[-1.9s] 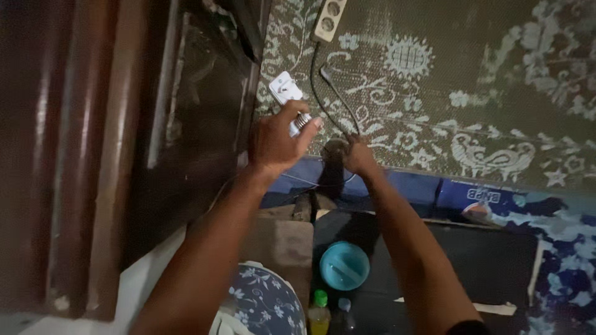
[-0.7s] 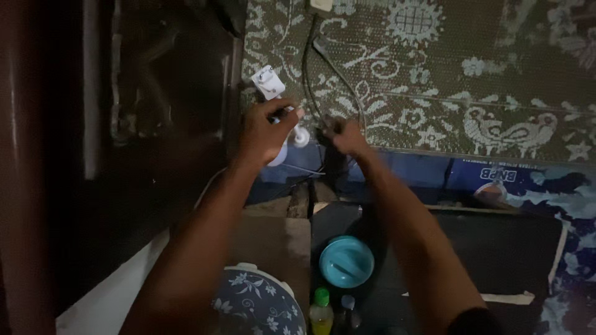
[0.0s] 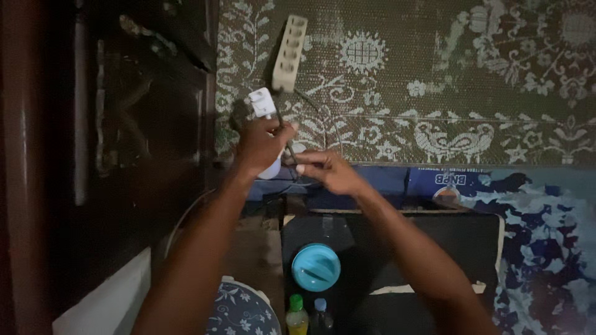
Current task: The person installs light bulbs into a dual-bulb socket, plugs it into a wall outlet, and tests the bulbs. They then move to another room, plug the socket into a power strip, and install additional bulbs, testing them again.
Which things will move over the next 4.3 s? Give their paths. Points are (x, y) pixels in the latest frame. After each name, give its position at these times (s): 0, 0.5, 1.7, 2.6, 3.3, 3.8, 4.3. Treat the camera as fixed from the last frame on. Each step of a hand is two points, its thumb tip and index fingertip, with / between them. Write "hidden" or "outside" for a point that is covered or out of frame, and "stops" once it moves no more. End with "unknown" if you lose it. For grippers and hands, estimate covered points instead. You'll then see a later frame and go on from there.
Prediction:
cream five-outlet power strip: (290, 53) (297, 75) (448, 252) (436, 256) stops
white flexible plug-in lamp socket with red switch: (264, 111) (287, 148) (367, 183) (345, 207) (437, 289) outside (445, 255)
large round white bulb: (271, 165) (280, 175) (362, 224) (334, 250) outside outside outside
small white bulb with lavender dome: hidden hidden hidden hidden hidden outside (495, 252)
left hand: (294, 128)/(284, 140) (293, 179)/(288, 170) (391, 236)/(367, 207) (366, 253)/(352, 231) outside/(431, 326) outside (488, 334)/(481, 301)
right hand: (298, 170)/(288, 162) (316, 101)/(301, 113) (394, 221)/(391, 217) (386, 243)/(377, 241) (465, 300)/(502, 252) (495, 298)/(485, 258) (473, 262)/(456, 249)

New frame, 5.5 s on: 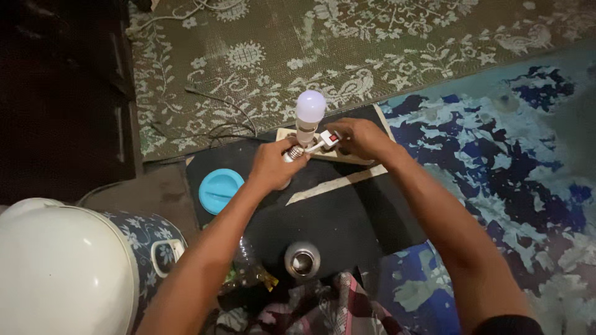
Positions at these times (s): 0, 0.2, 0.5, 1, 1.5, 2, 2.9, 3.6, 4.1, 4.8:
white flexible plug-in lamp socket with red switch: (313, 148) (313, 152) (314, 155) (314, 155) (312, 110) (319, 113) (353, 115) (361, 122) stops
large round white bulb: (290, 162) (292, 174) (295, 183) (297, 188) (306, 187) (313, 182) (304, 181) (322, 159) stops
small white bulb with lavender dome: (310, 108) (302, 122) (305, 127) (302, 122) (321, 36) (336, 38) (387, 64) (397, 84) (398, 87) (398, 89)
left hand: (308, 157)/(302, 142) (306, 166)/(300, 152) (308, 172)/(301, 156) (308, 167)/(299, 152) (320, 146)/(311, 144) (322, 142)/(322, 143) (313, 150)/(306, 140) (331, 151)/(322, 137) stops
right hand: (339, 147)/(327, 126) (341, 148)/(325, 128) (341, 150)/(325, 132) (342, 150)/(327, 132) (331, 143)/(343, 130) (331, 157)/(338, 137) (335, 130)/(338, 136) (338, 135)/(345, 142) (335, 137)/(344, 146) (368, 109)/(377, 97)

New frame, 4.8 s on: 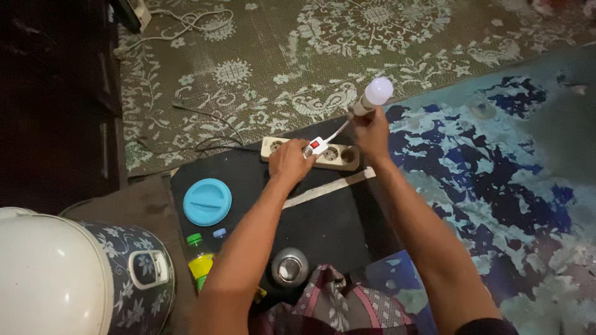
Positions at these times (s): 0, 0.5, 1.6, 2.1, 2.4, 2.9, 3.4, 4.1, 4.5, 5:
white flexible plug-in lamp socket with red switch: (342, 128) (331, 137) (338, 133) (338, 133) (338, 133) (337, 122) (343, 125) (335, 136) stops
large round white bulb: (305, 154) (304, 153) (300, 171) (311, 199) (340, 239) stops
small white bulb with lavender dome: (377, 93) (340, 111) (346, 100) (346, 100) (343, 96) (344, 100) (347, 101) stops
left hand: (316, 157)/(308, 144) (315, 157)/(307, 144) (309, 166)/(298, 154) (315, 196)/(311, 185) (330, 176)/(321, 161) (344, 120)/(337, 112) (345, 130)/(331, 76) (354, 120)/(354, 85) (334, 116)/(369, 91) (357, 119)/(342, 92)
right hand: (351, 115)/(358, 103) (334, 120)/(343, 108) (340, 149)/(374, 94) (337, 110)/(361, 74) (325, 110)/(355, 87) (334, 108)/(352, 89) (374, 116)/(379, 88) (340, 124)/(337, 119) stops

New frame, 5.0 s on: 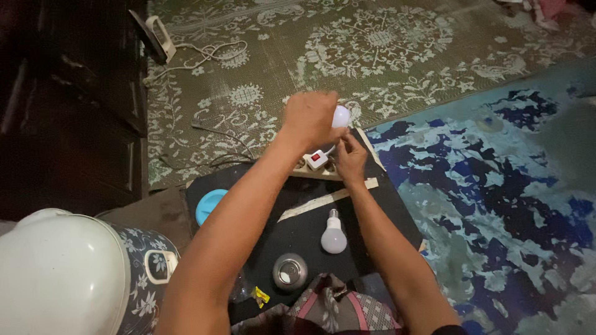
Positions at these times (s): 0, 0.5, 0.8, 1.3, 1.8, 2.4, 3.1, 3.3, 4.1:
large round white bulb: (333, 235) (333, 235) (333, 235) (333, 235) (333, 235) (333, 235) (333, 235) (302, 248) (307, 204)
small white bulb with lavender dome: (339, 117) (341, 120) (343, 117) (343, 114) (344, 119) (329, 112) (295, 195) (296, 196) (300, 193)
left hand: (345, 132)/(330, 108) (333, 136)/(351, 113) (333, 130)/(341, 111) (356, 122)/(329, 115) (331, 133)/(351, 111) (336, 119)/(319, 107) (289, 204)/(289, 186) (289, 206)/(289, 189) (322, 201)/(316, 173)
right hand: (338, 140)/(337, 135) (338, 139)/(337, 132) (337, 139)/(336, 134) (338, 139)/(336, 134) (339, 138)/(337, 134) (339, 139)/(336, 134) (342, 170)/(342, 160) (325, 219)/(322, 198) (332, 210)/(332, 193)

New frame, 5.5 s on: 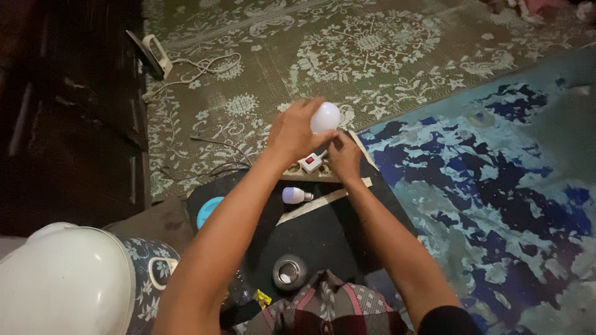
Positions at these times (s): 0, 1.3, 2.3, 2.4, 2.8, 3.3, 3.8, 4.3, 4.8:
left hand: (334, 135)/(322, 99) (343, 128)/(319, 89) (336, 133)/(333, 102) (341, 128)/(314, 110) (342, 139)/(328, 97) (345, 132)/(324, 98) (343, 135)/(320, 105) (332, 133)/(323, 106) (338, 131)/(316, 116)

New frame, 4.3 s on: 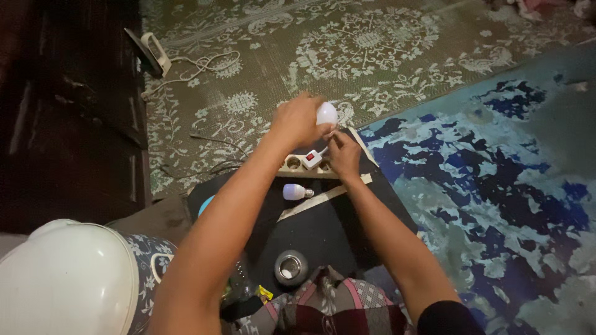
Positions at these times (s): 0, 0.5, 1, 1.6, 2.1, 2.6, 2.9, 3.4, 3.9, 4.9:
left hand: (333, 129)/(324, 102) (339, 127)/(317, 113) (294, 144)/(285, 129) (288, 181)/(284, 162) (289, 181)/(284, 163) (290, 182)/(284, 163) (292, 182)/(284, 164) stops
right hand: (330, 138)/(329, 133) (329, 136)/(328, 132) (328, 151)/(339, 136) (302, 177)/(307, 155) (302, 178)/(309, 155) (304, 173)/(309, 155) (304, 176)/(308, 157) stops

